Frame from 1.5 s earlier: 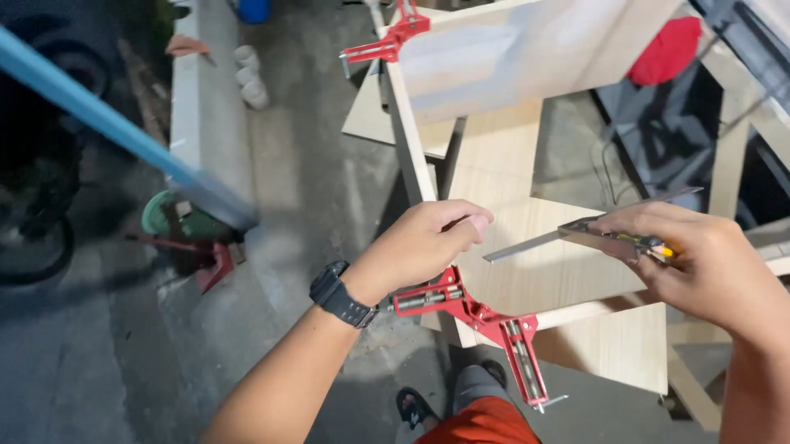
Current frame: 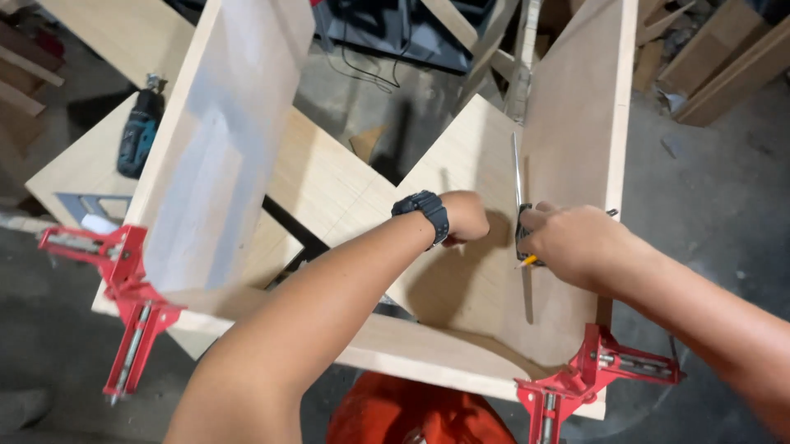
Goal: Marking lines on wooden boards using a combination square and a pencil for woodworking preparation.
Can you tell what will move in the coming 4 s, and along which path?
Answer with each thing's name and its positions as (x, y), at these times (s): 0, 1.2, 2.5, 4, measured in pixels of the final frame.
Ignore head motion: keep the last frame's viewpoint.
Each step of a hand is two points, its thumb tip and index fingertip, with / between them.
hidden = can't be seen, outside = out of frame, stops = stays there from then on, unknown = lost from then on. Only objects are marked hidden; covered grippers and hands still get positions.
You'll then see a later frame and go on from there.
combination square with black head: (523, 228) (512, 253) (511, 260) (506, 253)
yellow pencil: (538, 257) (518, 262) (507, 273) (533, 227)
left hand: (470, 228)/(463, 241) (507, 277)/(506, 256) (518, 269)/(506, 271) (515, 260)/(506, 264)
right hand: (552, 250)/(542, 257) (549, 263)/(541, 273) (535, 285)/(526, 294) (520, 231)/(519, 240)

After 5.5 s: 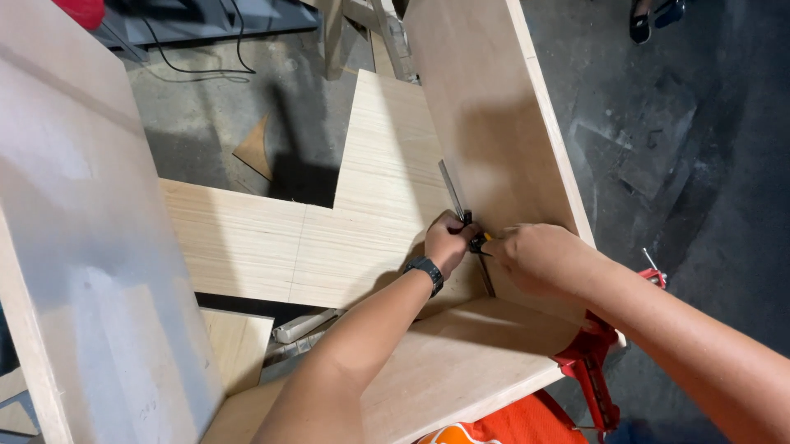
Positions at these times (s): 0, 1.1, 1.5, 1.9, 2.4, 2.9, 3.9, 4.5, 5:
yellow pencil: (490, 238) (494, 248) hidden hidden hidden hidden hidden hidden (468, 273)
right hand: (503, 259)/(510, 261) (497, 252)/(509, 250) (497, 254)/(508, 256) (494, 290)/(499, 297) (459, 318)/(454, 299) (466, 315)/(458, 302) (476, 308)/(465, 301) (491, 294)/(479, 297) (467, 304)/(459, 314)

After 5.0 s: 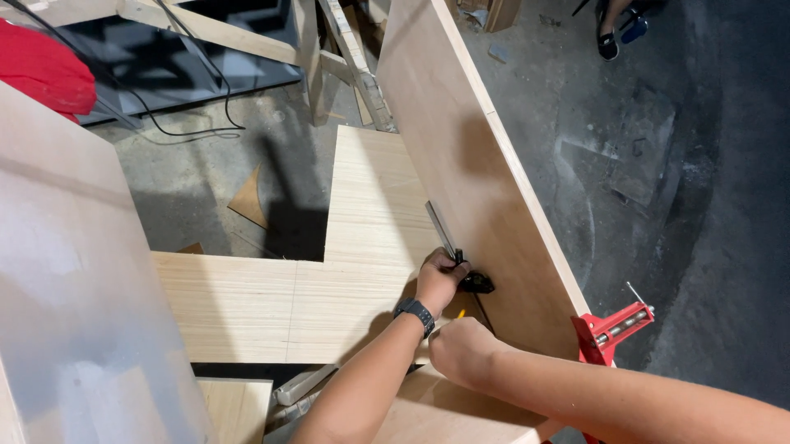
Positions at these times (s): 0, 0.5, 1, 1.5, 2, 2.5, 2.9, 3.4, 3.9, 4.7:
yellow pencil: (460, 317) (472, 314) (482, 312) (480, 313) (477, 314) hidden hidden hidden (495, 290) (494, 283)
right hand: (462, 351)/(456, 361) (476, 351)/(465, 345) (485, 357)/(472, 345) (480, 354)/(466, 345) (473, 354)/(458, 338) (491, 343)/(477, 340) (462, 324)/(472, 330) (491, 282)/(502, 293) (491, 285)/(503, 295) (497, 277)/(489, 288)

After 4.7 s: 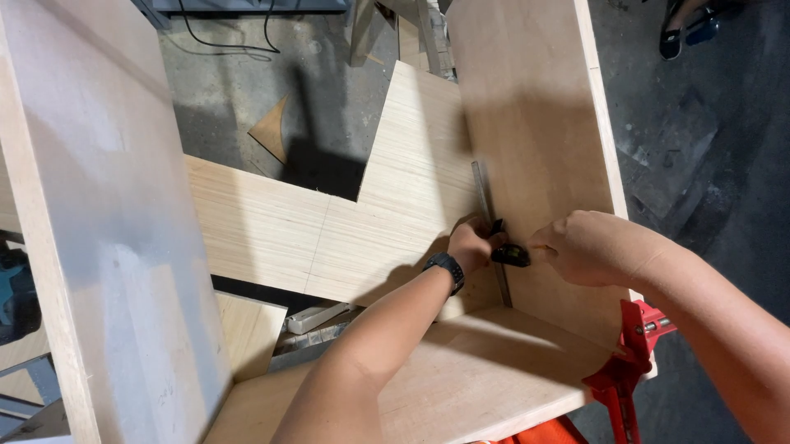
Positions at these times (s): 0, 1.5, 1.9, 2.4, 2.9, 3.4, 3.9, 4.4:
yellow pencil: (542, 249) (519, 272) (524, 272) (522, 273) (519, 277) (516, 280) (502, 273) hidden
right hand: (549, 244)/(532, 254) (537, 292)/(554, 310) (539, 290)/(555, 307) (542, 293)/(551, 308) (534, 281)/(540, 288) (537, 307)/(522, 301) (517, 294)/(517, 292) (513, 295)/(514, 294)

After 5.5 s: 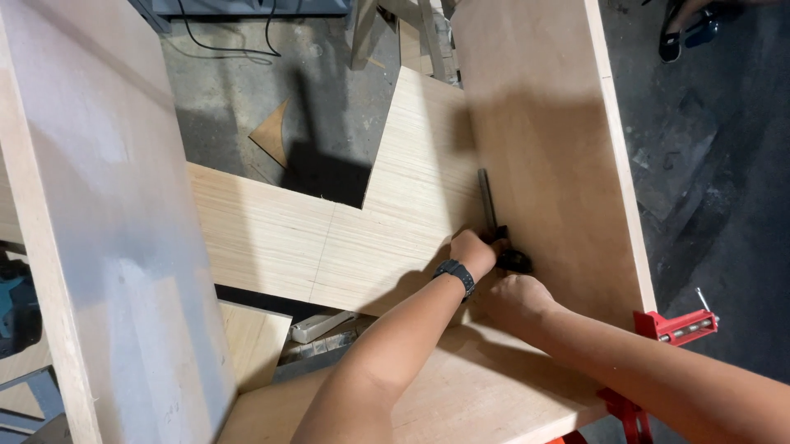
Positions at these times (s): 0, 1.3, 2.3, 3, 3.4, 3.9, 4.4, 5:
yellow pencil: hidden (588, 276) (628, 292) (628, 285) (626, 281) (621, 278) (617, 276) (573, 280)
right hand: (502, 303)/(506, 309) (612, 302)/(586, 276) (653, 321)/(621, 294) (651, 313)/(625, 283) (648, 311)/(621, 281) (637, 304)/(613, 273) (639, 305)/(615, 275) (595, 308)/(572, 281)

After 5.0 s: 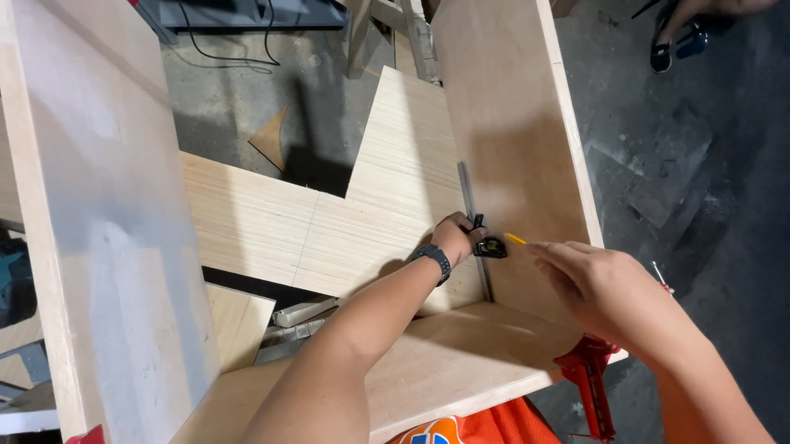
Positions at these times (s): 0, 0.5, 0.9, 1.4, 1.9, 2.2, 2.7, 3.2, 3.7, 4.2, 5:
combination square with black head: (483, 238) (480, 238) (480, 240) (483, 241) (485, 241) (484, 239) (485, 240) (483, 239) (479, 238) (466, 204) (559, 242)
yellow pencil: (528, 244) (504, 250) (518, 268) (511, 268) (509, 272) (512, 271) (517, 271) (512, 286) (559, 253) (633, 268) (668, 284)
left hand: (486, 230)/(471, 233) (485, 232)/(472, 234) (488, 230)/(470, 230) (486, 234)/(469, 241) (470, 242)/(469, 245) (479, 236)/(468, 239) (465, 244)/(469, 243) (470, 239)/(467, 242) (485, 230)/(478, 228) (470, 192)/(456, 198) (561, 226)/(537, 237)
right hand: (547, 269)/(529, 246) (521, 265)/(503, 255) (531, 278)/(545, 284) (541, 287)/(511, 273) (533, 294)/(518, 285) (532, 294)/(516, 277) (533, 297)/(523, 284) (550, 319)/(516, 297) (594, 282)/(571, 252) (655, 297)/(643, 271) (701, 316)/(685, 287)

